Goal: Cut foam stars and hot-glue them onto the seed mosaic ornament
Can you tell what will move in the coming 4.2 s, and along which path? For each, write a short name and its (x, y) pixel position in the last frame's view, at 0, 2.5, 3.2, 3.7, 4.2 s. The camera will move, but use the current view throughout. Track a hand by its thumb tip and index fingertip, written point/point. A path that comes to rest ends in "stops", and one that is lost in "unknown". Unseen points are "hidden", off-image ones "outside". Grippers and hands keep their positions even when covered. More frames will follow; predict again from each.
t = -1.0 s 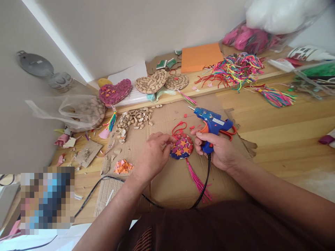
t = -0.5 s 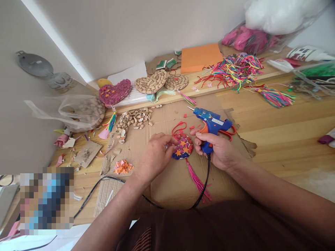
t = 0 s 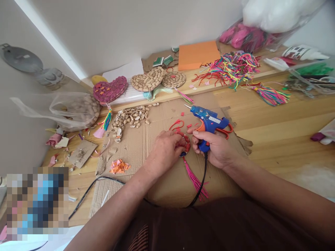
blue hot glue gun: (208, 123) (210, 149) (221, 140) (232, 131) (223, 143)
round seed mosaic ornament with stars and pink tassel: (180, 144) (175, 145) (175, 145) (176, 145) (171, 148)
left hand: (182, 146)/(187, 147) (167, 149)/(170, 149) (166, 149)/(169, 149) (167, 148)/(169, 149) (159, 145)/(158, 145)
right hand: (193, 131)/(190, 133) (204, 165)/(219, 171) unknown

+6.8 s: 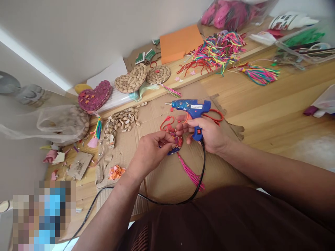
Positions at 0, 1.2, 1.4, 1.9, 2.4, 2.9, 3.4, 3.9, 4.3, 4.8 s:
blue hot glue gun: (193, 111) (191, 112) (191, 112) (191, 112) (190, 112) (190, 112) (188, 114) stops
left hand: (174, 144)/(176, 144) (175, 143)/(174, 144) (175, 142)/(174, 144) (175, 144)/(176, 145) (175, 142)/(176, 144) (175, 142)/(175, 144) (174, 141)/(174, 142) (173, 141)/(174, 142) (173, 140)/(170, 137) (173, 139)/(170, 136)
right hand: (187, 123)/(179, 120) (185, 124)/(179, 121) (185, 124)/(179, 121) (184, 125)/(179, 122) (185, 125)/(179, 122) (184, 126)/(179, 123) (183, 129)/(179, 124) stops

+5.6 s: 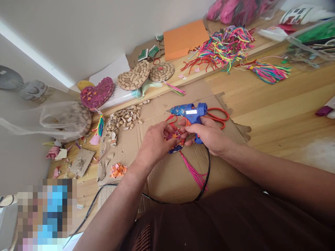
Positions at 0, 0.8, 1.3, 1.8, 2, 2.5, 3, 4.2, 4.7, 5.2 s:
blue hot glue gun: (191, 113) (191, 114) (191, 113) (192, 113) (192, 113) (191, 113) (192, 114) (199, 142) (161, 155) (118, 198)
left hand: (177, 139)/(172, 135) (175, 137)/(173, 135) (177, 139)/(173, 134) (172, 139)/(173, 139) (173, 149)/(179, 142) (175, 149)/(180, 142) (172, 148)/(178, 142) (132, 178)/(147, 165) (157, 239)/(162, 243) outside
right hand: (185, 128)/(181, 124) (184, 128)/(180, 124) (184, 128)/(180, 124) (185, 127)/(181, 123) (185, 128)/(181, 123) (185, 128)/(179, 123) (185, 128)/(180, 123) (194, 162)/(190, 168) (162, 148)/(142, 157) (107, 203)/(106, 182)

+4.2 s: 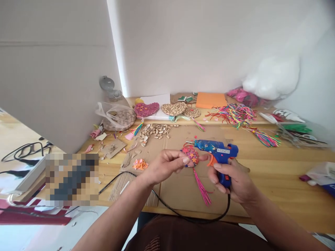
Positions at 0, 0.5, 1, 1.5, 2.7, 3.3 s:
blue hot glue gun: (219, 153) (202, 150) (180, 159) (141, 163) (88, 124) (108, 146)
left hand: (184, 155)/(187, 155) (186, 195)/(197, 186) (171, 209)/(184, 198) (153, 222)/(145, 186) (107, 241)/(119, 219) (113, 227)/(122, 217)
right hand: (214, 162)/(209, 168) (206, 144)/(187, 150) (184, 154)/(169, 153) (136, 165)/(134, 157) (91, 135)/(99, 129) (112, 151)/(118, 148)

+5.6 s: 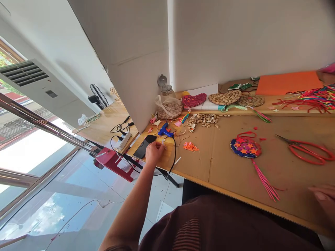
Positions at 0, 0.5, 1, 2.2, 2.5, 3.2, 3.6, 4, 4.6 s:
left hand: (163, 145)/(161, 146) (158, 144)/(157, 146) (173, 143)/(172, 150) (233, 157)/(235, 145) (242, 157)/(235, 135) (245, 156)/(237, 135) (245, 156)/(236, 134) (246, 156)/(236, 135) (242, 155)/(237, 134)

